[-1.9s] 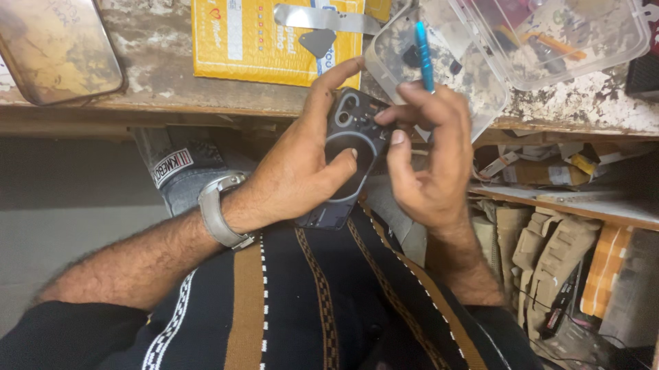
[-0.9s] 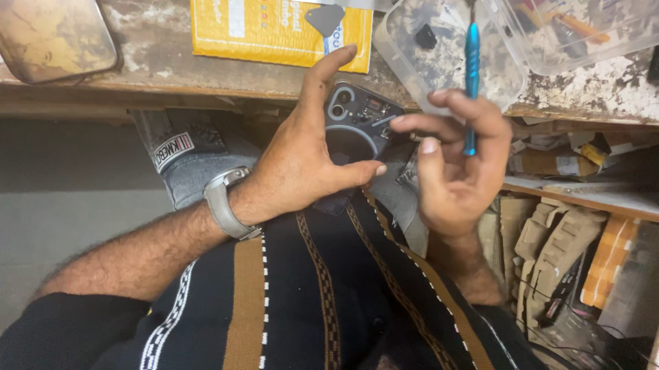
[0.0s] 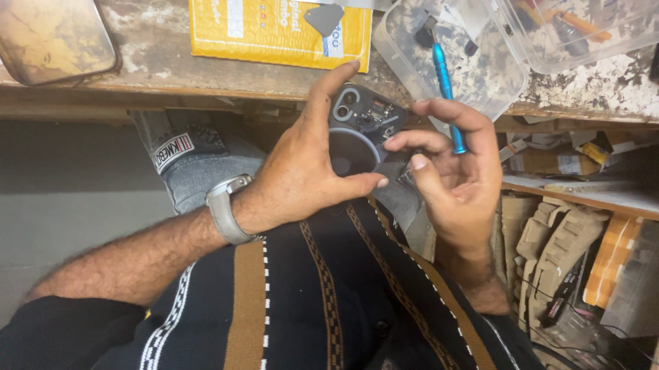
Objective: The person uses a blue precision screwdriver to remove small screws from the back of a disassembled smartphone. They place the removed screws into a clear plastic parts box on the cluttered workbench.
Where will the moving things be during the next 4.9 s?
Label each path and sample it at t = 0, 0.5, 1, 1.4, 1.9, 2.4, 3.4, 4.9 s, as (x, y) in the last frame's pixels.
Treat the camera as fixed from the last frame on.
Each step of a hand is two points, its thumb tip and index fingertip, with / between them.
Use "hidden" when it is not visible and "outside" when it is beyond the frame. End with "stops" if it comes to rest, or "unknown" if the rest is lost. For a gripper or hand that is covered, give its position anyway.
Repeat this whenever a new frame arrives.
dark smartphone with back cover removed: (352, 149) (359, 148) (347, 117) (313, 70) (285, 58) (286, 59) (287, 64) (286, 65)
blue precision screwdriver: (446, 88) (493, 120) (480, 111) (465, 90) (363, 56) (359, 59) (361, 59) (339, 24)
left hand: (380, 184)/(345, 61) (363, 184)/(342, 63) (343, 141)/(306, 14) (311, 99)/outside (295, 92)/outside (298, 94)/outside stops
right hand: (413, 161)/(438, 111) (495, 153)/(494, 137) (494, 127)/(499, 120) (475, 99)/(483, 94) (380, 64)/(381, 52) (372, 67)/(372, 56) (370, 67)/(370, 56) (348, 46)/(347, 9)

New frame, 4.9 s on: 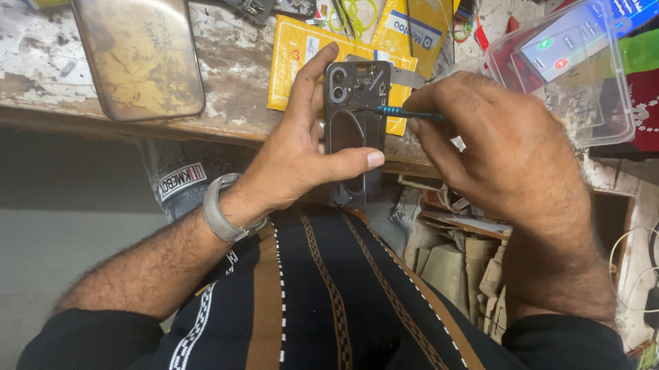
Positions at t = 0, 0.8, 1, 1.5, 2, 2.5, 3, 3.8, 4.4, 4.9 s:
blue precision screwdriver: (414, 115) (413, 118) (414, 115) (413, 109) (414, 113) (412, 114) (413, 111) (411, 113) (411, 119) (399, 114)
right hand: (417, 131)/(424, 107) (407, 131)/(418, 108) (409, 132)/(421, 104) (408, 119)/(428, 97) (406, 120)/(428, 106) (403, 125)/(426, 108) (401, 122)/(421, 100) (398, 124)/(417, 108) (402, 134)/(418, 109) (393, 123)/(398, 95)

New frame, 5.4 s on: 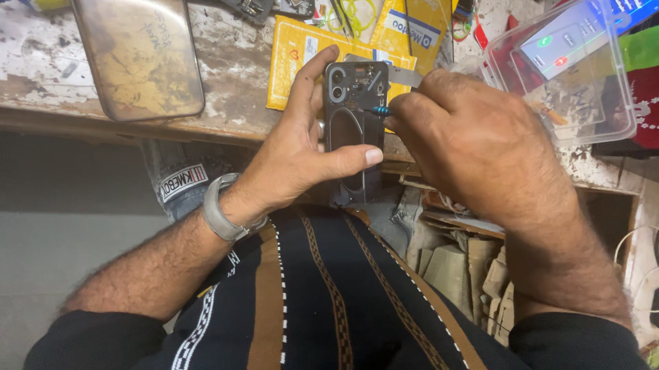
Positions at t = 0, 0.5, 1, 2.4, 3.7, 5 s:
dark smartphone with back cover removed: (354, 133) (352, 133) (354, 135) (373, 138) stops
blue precision screwdriver: (402, 113) hidden hidden (564, 168) (527, 157) (523, 158)
left hand: (371, 155)/(333, 46) (366, 155)/(329, 49) (365, 155)/(329, 48) (369, 157)/(347, 53) (379, 152)/(344, 54) (375, 155)/(343, 57)
right hand: (400, 124)/(405, 107) (393, 124)/(391, 97) (391, 122)/(383, 97) (574, 163)/(598, 165) (529, 151)/(549, 152) (523, 151)/(536, 155)

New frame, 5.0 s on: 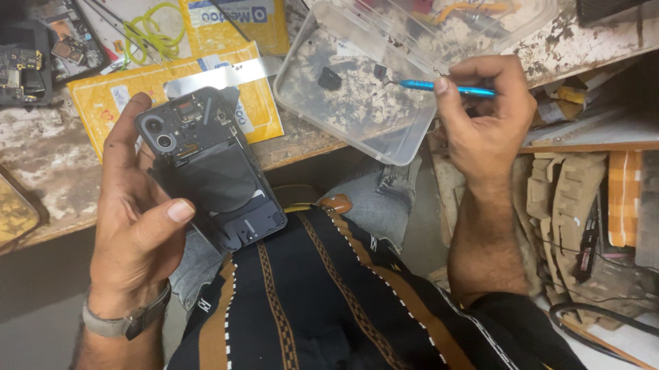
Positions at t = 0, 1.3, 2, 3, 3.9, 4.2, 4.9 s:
dark smartphone with back cover removed: (212, 168) (207, 196) (202, 209) (211, 205) (217, 202) (214, 201) (219, 199)
blue precision screwdriver: (447, 87) (330, 98) (307, 140) (288, 156) (281, 164) (279, 163) (275, 161)
left hand: (198, 200)/(145, 98) (210, 218)/(143, 103) (200, 185)/(200, 150) (197, 178)/(206, 165) (197, 175)/(208, 161) (197, 175)/(205, 163) (195, 171)/(208, 156)
right hand: (443, 79)/(461, 77) (338, 96)/(368, 84) (314, 138)/(341, 124) (296, 157)/(319, 143) (288, 166)/(302, 159) (284, 167)/(299, 162) (281, 162)/(294, 154)

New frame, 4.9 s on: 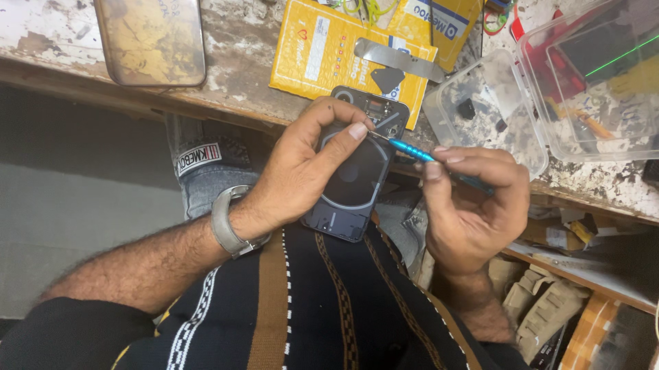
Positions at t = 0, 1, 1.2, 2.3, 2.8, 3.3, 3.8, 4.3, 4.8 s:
dark smartphone with back cover removed: (355, 164) (353, 162) (352, 159) (353, 156) (356, 159) (348, 164) (348, 186) (342, 174) (339, 174)
blue precision screwdriver: (432, 160) (431, 162) (440, 165) (435, 164) (435, 166) (467, 164) (491, 171) (485, 167) (451, 163)
left hand: (358, 132)/(366, 127) (359, 133)/(364, 127) (355, 129)/(359, 126) (358, 133)/(362, 129) (371, 154)/(369, 135) (376, 179)/(340, 86) (366, 178)/(358, 103) (317, 120)/(375, 92) (290, 98)/(379, 110)
right hand: (435, 164)/(459, 164) (435, 161)/(459, 163) (444, 162)/(472, 162) (435, 162)/(466, 167) (437, 165)/(466, 169) (476, 163)/(510, 165) (506, 177)/(536, 182) (499, 171)/(531, 177) (452, 165)/(488, 167)

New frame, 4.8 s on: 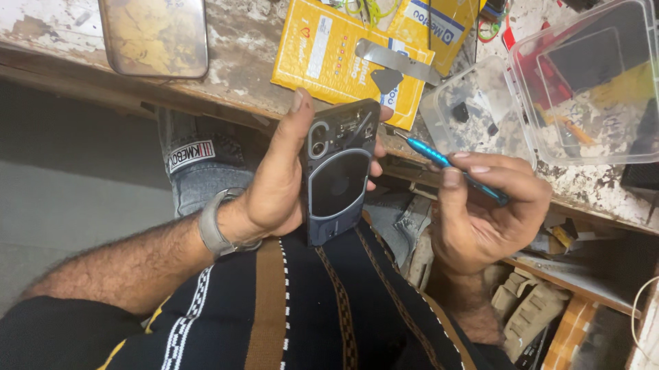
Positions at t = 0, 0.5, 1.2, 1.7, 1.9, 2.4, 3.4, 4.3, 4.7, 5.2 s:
dark smartphone with back cover removed: (341, 173) (343, 176) (341, 176) (340, 175) (341, 176) (345, 174) (358, 129) (356, 127) (359, 115) (342, 146)
blue precision screwdriver: (451, 166) (450, 168) (446, 166) (446, 168) (447, 168) (442, 163) (463, 90) (451, 77) (466, 70) (552, 166)
left hand: (297, 94)/(382, 112) (308, 105)/(382, 118) (299, 100)/(384, 117) (301, 99)/(382, 115) (304, 103)/(382, 117) (317, 109)/(381, 111) (325, 20)/(409, 66) (320, 19)/(405, 67) (320, 6)/(407, 64) (280, 41)/(386, 100)
right hand: (452, 169)/(488, 172) (450, 166)/(483, 172) (448, 165)/(480, 171) (448, 166)/(482, 172) (449, 166)/(480, 172) (442, 165)/(472, 171) (456, 92)/(480, 74) (441, 80)/(459, 68) (448, 77)/(468, 47) (546, 164)/(598, 160)

